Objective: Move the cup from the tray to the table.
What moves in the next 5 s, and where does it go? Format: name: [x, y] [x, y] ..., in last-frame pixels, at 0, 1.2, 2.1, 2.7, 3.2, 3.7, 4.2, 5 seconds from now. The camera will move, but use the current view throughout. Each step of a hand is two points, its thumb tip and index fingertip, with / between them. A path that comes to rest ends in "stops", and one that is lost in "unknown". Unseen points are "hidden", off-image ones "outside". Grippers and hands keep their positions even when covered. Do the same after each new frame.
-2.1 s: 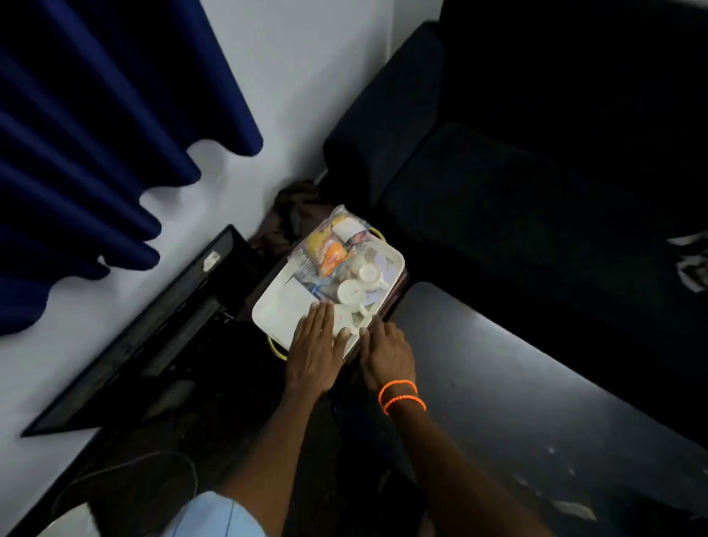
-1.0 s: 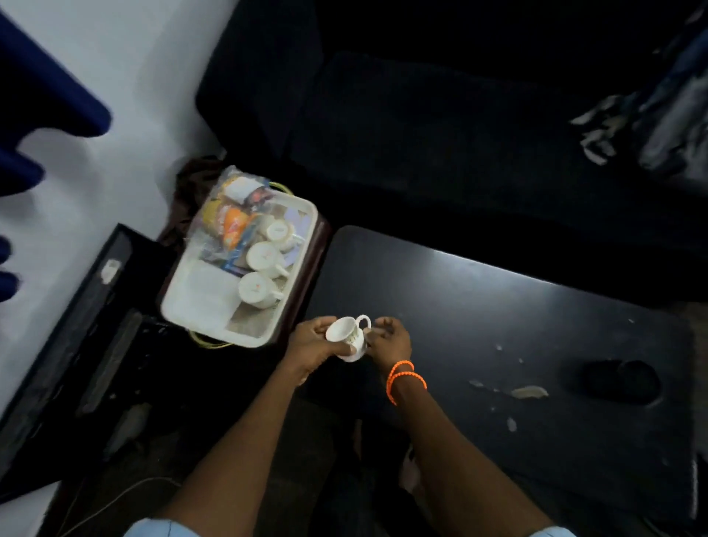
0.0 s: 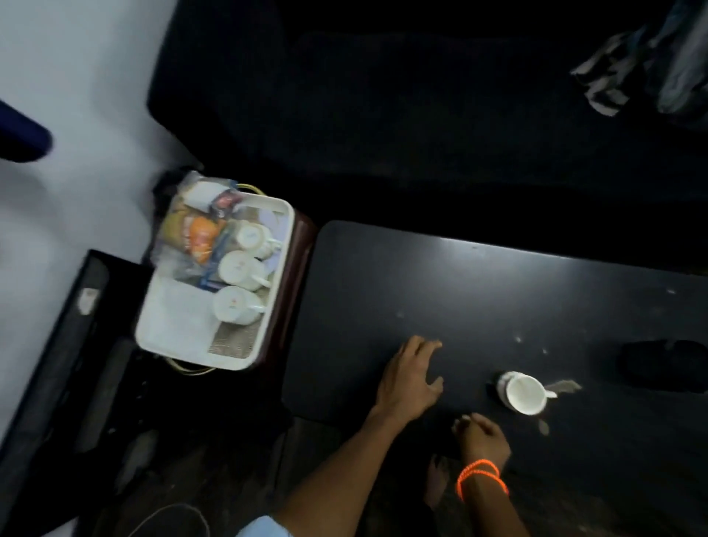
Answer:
plain white mug: [236, 306] [294, 320] [445, 387] [444, 381] stops
plain white mug: [241, 269] [241, 269] [241, 269] [243, 269] [257, 273] [396, 325] [444, 332] [438, 329]
left hand: [440, 380]/[438, 345] [291, 333]/[287, 302] [410, 393]/[422, 365] [219, 249]/[225, 259] [247, 277]/[253, 266] [401, 352]/[390, 315] [432, 349]/[438, 322] [253, 234]/[234, 227]
right hand: [459, 425]/[463, 419] [309, 330]/[316, 316] [470, 378]/[463, 357] [271, 275]/[266, 280] [277, 278]/[279, 276] [414, 316]/[414, 308] [460, 326]/[458, 317] [297, 252]/[297, 242]

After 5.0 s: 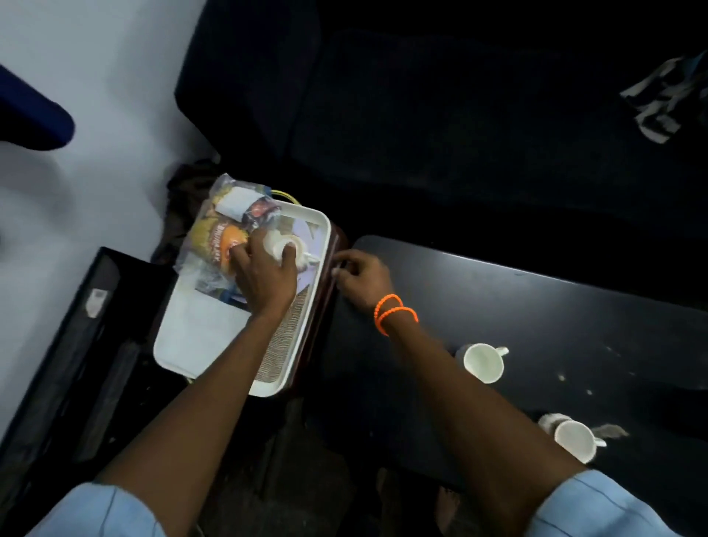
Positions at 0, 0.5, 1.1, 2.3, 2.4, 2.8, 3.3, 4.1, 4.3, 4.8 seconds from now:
white patterned cup: [570, 437] [570, 437] [570, 437] [557, 435] [557, 435] [563, 444] [570, 463] [571, 482] [570, 490] [573, 491]
plain white mug: [493, 425] [493, 425] [493, 425] [499, 430] [501, 431] [505, 443] [508, 442] [509, 465] [506, 465] [503, 467]
white patterned cup: [290, 250] [301, 260] [533, 329] [564, 366] stops
left hand: [290, 249]/[268, 239] [295, 244]/[284, 246] [547, 355]/[538, 312] [520, 454]/[484, 415] [512, 455]/[487, 414] [492, 466]/[506, 415] [526, 466]/[505, 421] [524, 498]/[509, 433] [514, 498]/[504, 438] [512, 501]/[502, 442]
right hand: [337, 272]/[336, 261] [322, 254]/[321, 262] [550, 350]/[558, 339] [557, 470]/[563, 419] [565, 471]/[562, 421] [551, 460]/[579, 434] [560, 471]/[592, 467] [558, 493]/[593, 489] stops

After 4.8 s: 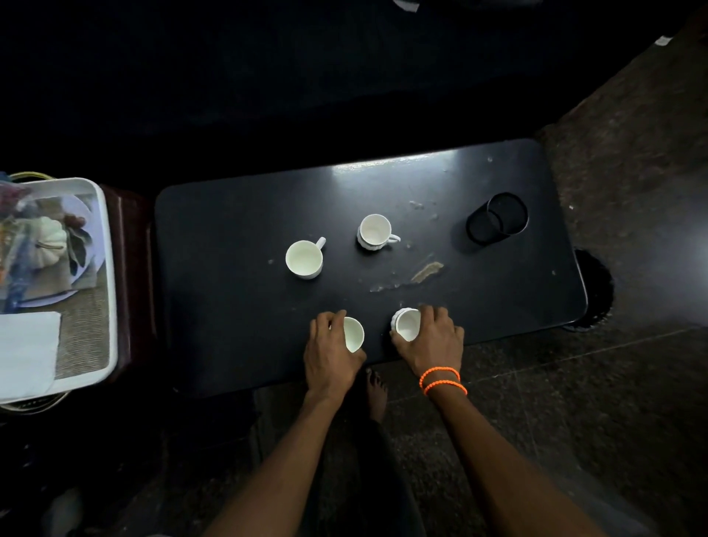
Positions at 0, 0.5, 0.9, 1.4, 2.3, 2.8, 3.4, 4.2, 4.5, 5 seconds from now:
plain white mug: [304, 258] [304, 258] [313, 259] [327, 260] [336, 268] stops
white patterned cup: [375, 231] [375, 231] [371, 228] [381, 252] [394, 257] stops
left hand: [360, 355]/[342, 315] [320, 270]/[287, 229] [326, 272]/[308, 243] [346, 268]/[315, 250] [365, 285]/[317, 271] [367, 350]/[346, 324] [359, 288]/[320, 265] [355, 282]/[323, 246] [358, 276]/[316, 239] [433, 226]/[429, 202]
right hand: [393, 333]/[421, 316] [375, 239]/[399, 233] [360, 211]/[389, 225] [371, 273]/[393, 235] [383, 296]/[416, 271] [390, 336]/[411, 312] [382, 267]/[410, 244] [396, 252]/[422, 237] [473, 227]/[529, 218] [477, 223]/[532, 207]

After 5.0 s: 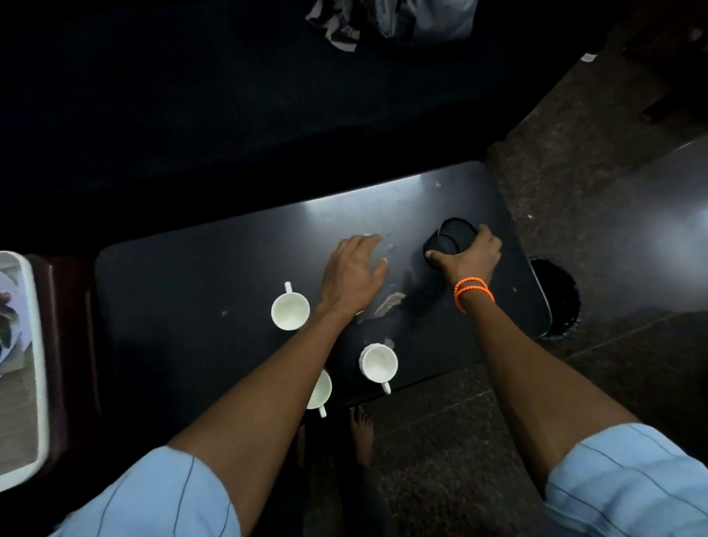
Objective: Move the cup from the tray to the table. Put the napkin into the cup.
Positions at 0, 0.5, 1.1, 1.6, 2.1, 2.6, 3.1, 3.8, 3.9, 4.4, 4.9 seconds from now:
black mesh holder cup: [450, 240] [453, 238] [453, 238] [453, 238] [453, 238] [453, 238] [453, 238] [453, 238] [453, 238] [453, 238] [461, 251]
white paper napkins: outside outside outside outside outside [158, 268] [428, 268] [465, 240] [464, 238] [463, 235] [469, 244]
left hand: [383, 261]/[377, 237] [362, 251]/[357, 235] outside outside outside [133, 290]/[125, 280] [435, 296]/[429, 273] [455, 245]/[457, 240] [446, 237]/[442, 234] [436, 225]/[436, 227] [453, 218]/[451, 248]
right hand: [429, 251]/[481, 230] [394, 254]/[436, 210] [43, 357]/[46, 327] outside outside [150, 287]/[165, 264] [449, 279]/[450, 254] [481, 245]/[477, 233] [480, 241]/[482, 231] [486, 210]/[491, 224] [500, 214]/[475, 244]

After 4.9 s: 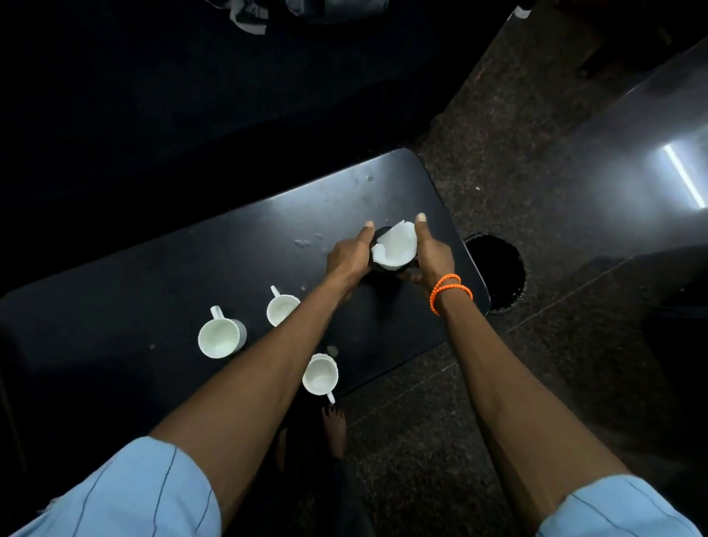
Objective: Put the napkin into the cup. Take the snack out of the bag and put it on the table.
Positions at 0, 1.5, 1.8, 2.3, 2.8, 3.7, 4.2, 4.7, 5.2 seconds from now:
black mesh holder cup: [391, 250] [363, 325] stops
white paper napkins: [395, 245] [377, 321] stops
clear zip bag with blue seal: outside outside outside outside outside [28, 349] [69, 362] outside outside
left hand: [372, 222]/[378, 250] [120, 299]/[154, 322] outside outside outside outside [15, 363]/[10, 360] outside outside
right hand: [417, 214]/[401, 244] [153, 296]/[175, 270] outside outside outside outside [77, 366]/[66, 366] outside outside

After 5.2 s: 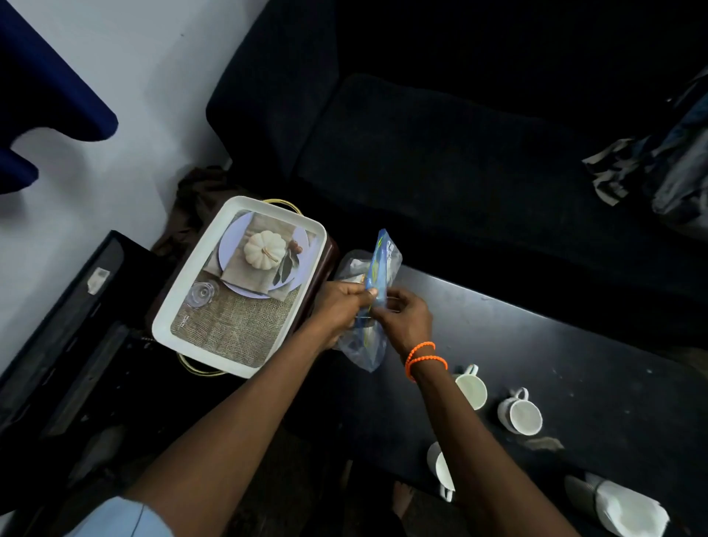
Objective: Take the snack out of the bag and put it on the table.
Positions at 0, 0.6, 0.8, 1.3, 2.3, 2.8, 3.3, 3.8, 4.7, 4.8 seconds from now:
clear zip bag with blue seal: [368, 301] [390, 304] [377, 300] [380, 306] [380, 295] [371, 299] [382, 298] [369, 278] [390, 310] [386, 315]
orange snack packet: hidden [385, 319] [377, 317] [403, 311] [445, 301] [408, 310] stops
maroon and yellow snack packet: hidden [385, 279] [378, 277] [371, 284] [379, 282] [373, 284] [367, 272] [464, 280] [427, 293] [427, 293]
green and white snack packet: hidden [358, 323] [351, 322] [354, 316] [359, 304] [358, 300] [358, 296] [358, 292] [371, 291] [372, 295]
left hand: [375, 292]/[379, 296] [369, 280]/[361, 256] [362, 272]/[362, 260] [353, 273]/[356, 260] [346, 261]/[349, 256] [358, 266]/[359, 270] [347, 260]/[350, 266] [331, 248]/[331, 252] [353, 269]/[358, 268] [354, 272]/[358, 270]
right hand: [372, 311]/[379, 298] [422, 311]/[435, 294] [405, 282]/[400, 272] [369, 308]/[382, 307] [441, 323]/[446, 313] [392, 261]/[388, 255] [369, 279]/[374, 274] [463, 299]/[477, 287] [361, 292]/[370, 288] [362, 301]/[368, 295]

